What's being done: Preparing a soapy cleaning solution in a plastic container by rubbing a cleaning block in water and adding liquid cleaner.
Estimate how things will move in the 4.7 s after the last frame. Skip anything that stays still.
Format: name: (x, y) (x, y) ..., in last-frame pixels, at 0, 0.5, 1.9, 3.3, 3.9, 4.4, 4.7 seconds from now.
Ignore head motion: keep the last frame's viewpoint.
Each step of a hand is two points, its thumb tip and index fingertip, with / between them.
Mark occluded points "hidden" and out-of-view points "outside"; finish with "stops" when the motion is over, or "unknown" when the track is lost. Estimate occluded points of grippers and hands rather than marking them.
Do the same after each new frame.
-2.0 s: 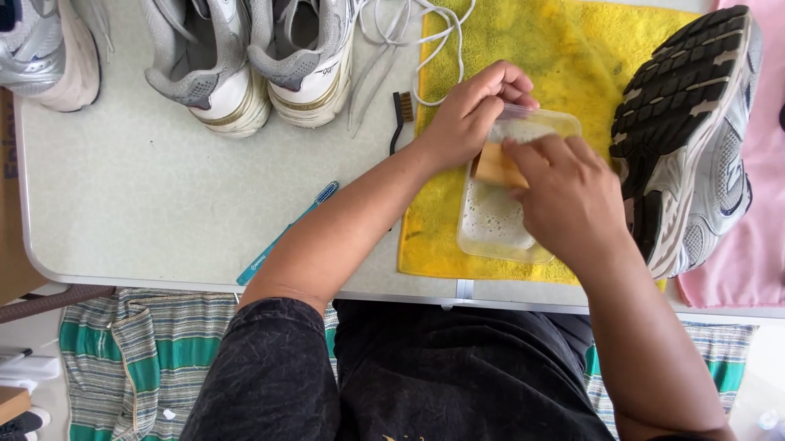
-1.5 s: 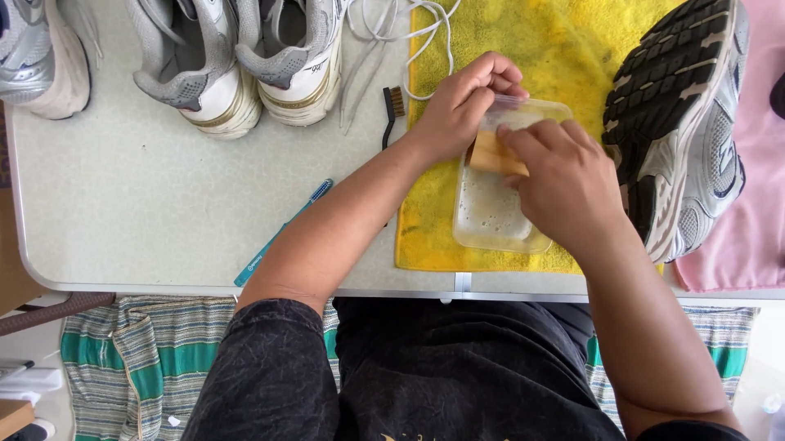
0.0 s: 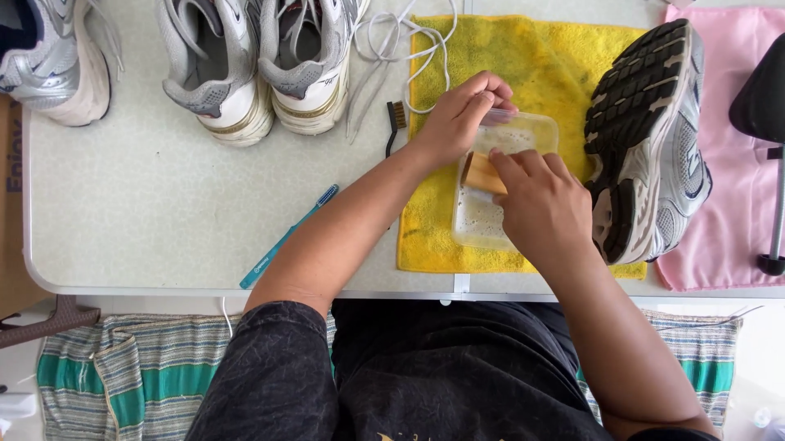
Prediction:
wooden cleaning brush block: (488, 175) (488, 138) (493, 165) (488, 223) (499, 141) (503, 148) (503, 151)
right hand: (503, 198)/(495, 156) (518, 163)/(505, 128) (501, 191)/(498, 148) (495, 242)/(495, 211) (499, 168)/(509, 125) (498, 173)/(517, 131) (497, 176)/(517, 134)

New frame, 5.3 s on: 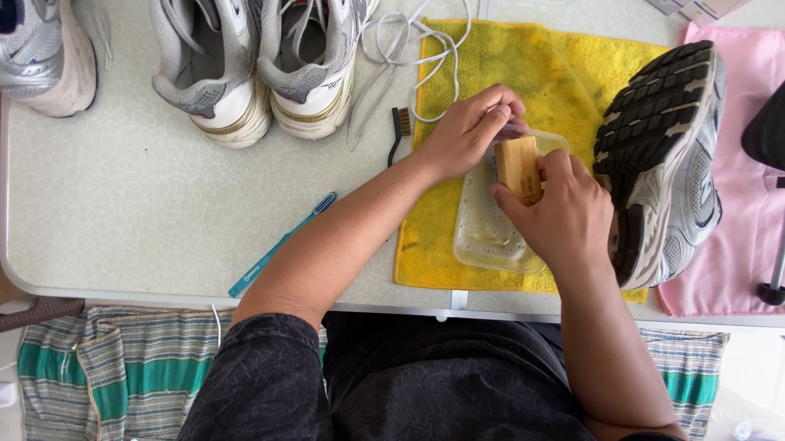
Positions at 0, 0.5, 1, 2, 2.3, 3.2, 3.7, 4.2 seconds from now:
wooden cleaning brush block: (519, 169) (517, 176) (519, 168) (516, 184) (517, 183) (519, 183) stops
right hand: (500, 192)/(545, 172) (485, 198)/(557, 153) (500, 188)/(514, 202) (498, 195)/(524, 150) (501, 195)/(530, 147) (502, 195)/(536, 146) (503, 197)/(531, 149) (515, 197)/(522, 190)

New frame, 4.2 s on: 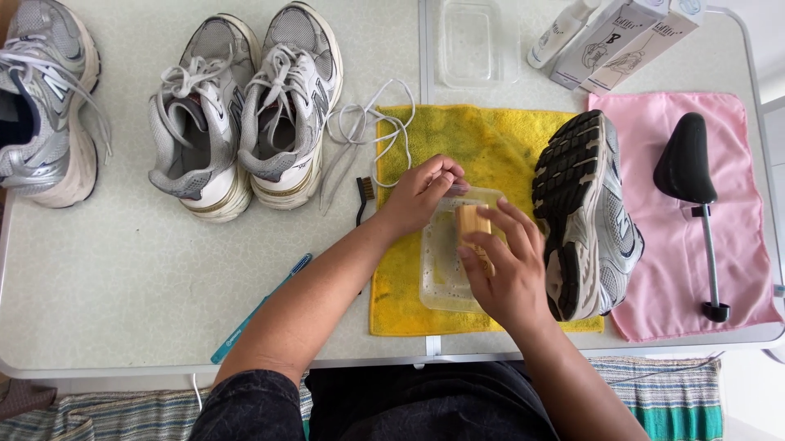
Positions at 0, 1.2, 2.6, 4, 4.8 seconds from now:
white flip-cap cleaner bottle: (558, 34) hidden (430, 197) (421, 194) (427, 202)
left hand: (450, 175)/(462, 178) (457, 181)/(462, 166) (418, 196)/(439, 193) (393, 200)/(421, 181) (400, 219)/(431, 183)

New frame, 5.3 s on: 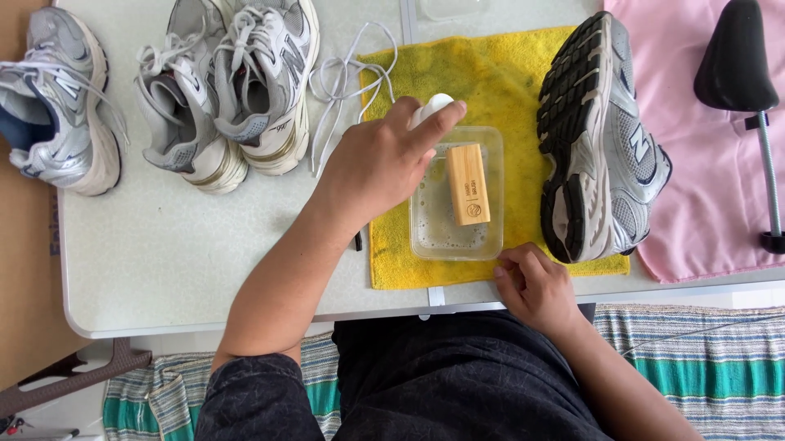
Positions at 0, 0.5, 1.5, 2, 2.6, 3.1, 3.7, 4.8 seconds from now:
wooden cleaning brush block: (469, 184) (469, 184) (462, 176) (450, 184) (445, 201) (469, 171) (449, 197) (460, 187)
white flip-cap cleaner bottle: (429, 113) outside outside stops
left hand: (431, 150)/(460, 103) outside (420, 154)/(435, 110) (413, 143)/(435, 125) (408, 145)/(434, 126) stops
right hand: (500, 269)/(504, 259) (493, 274)/(498, 264) (453, 194)/(482, 163) (448, 202)/(453, 168) (435, 213)/(454, 187) (447, 186)/(474, 169) (434, 207)/(460, 194) (448, 198)/(467, 182)

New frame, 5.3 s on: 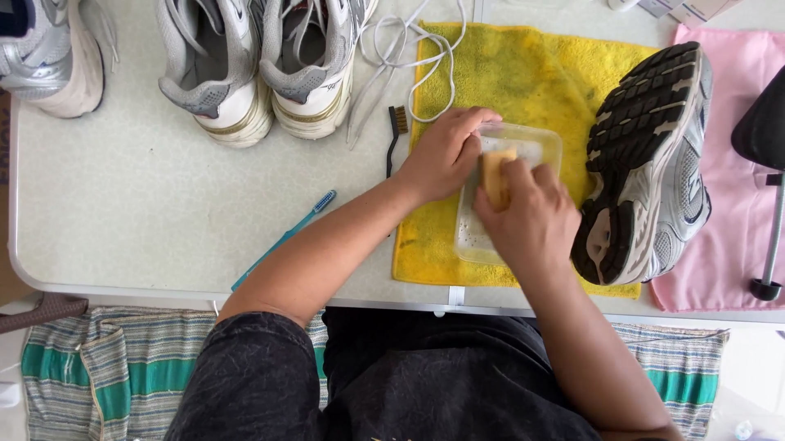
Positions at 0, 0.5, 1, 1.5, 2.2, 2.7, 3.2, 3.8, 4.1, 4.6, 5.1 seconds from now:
wooden cleaning brush block: (498, 175) (514, 195) (494, 174) (505, 184) (509, 181) (497, 171) (507, 179) (491, 188) (493, 172) (490, 194) (516, 170)
right hand: (484, 197)/(511, 178) (497, 203)/(521, 183) (480, 192)/(505, 177) (492, 195)/(517, 182) (487, 196)/(516, 179) (480, 195)/(506, 169) (493, 197)/(520, 172) (480, 203)/(505, 181) (479, 195)/(505, 172) (479, 208)/(500, 184) (498, 185)/(520, 161)

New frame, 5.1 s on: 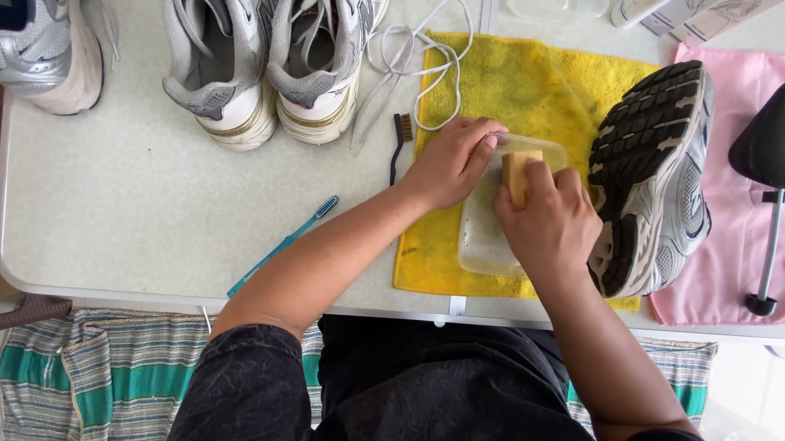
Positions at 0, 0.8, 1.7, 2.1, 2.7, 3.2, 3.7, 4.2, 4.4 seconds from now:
wooden cleaning brush block: (521, 178) (497, 192) (503, 161) (498, 168) (493, 177) (499, 167) (498, 220) (525, 175) (492, 203)
left hand: (489, 139)/(506, 132) (490, 136)/(505, 134) (476, 123)/(504, 134) (483, 131)/(505, 132) (487, 134)/(507, 129) stops
right hand: (502, 191)/(526, 168) (487, 208)/(510, 185) (498, 178)/(514, 141) (497, 179)/(507, 153) (503, 194)/(502, 162) (516, 186)/(507, 143) (505, 231)/(500, 196) (503, 192)/(522, 177) (482, 221)/(500, 200)

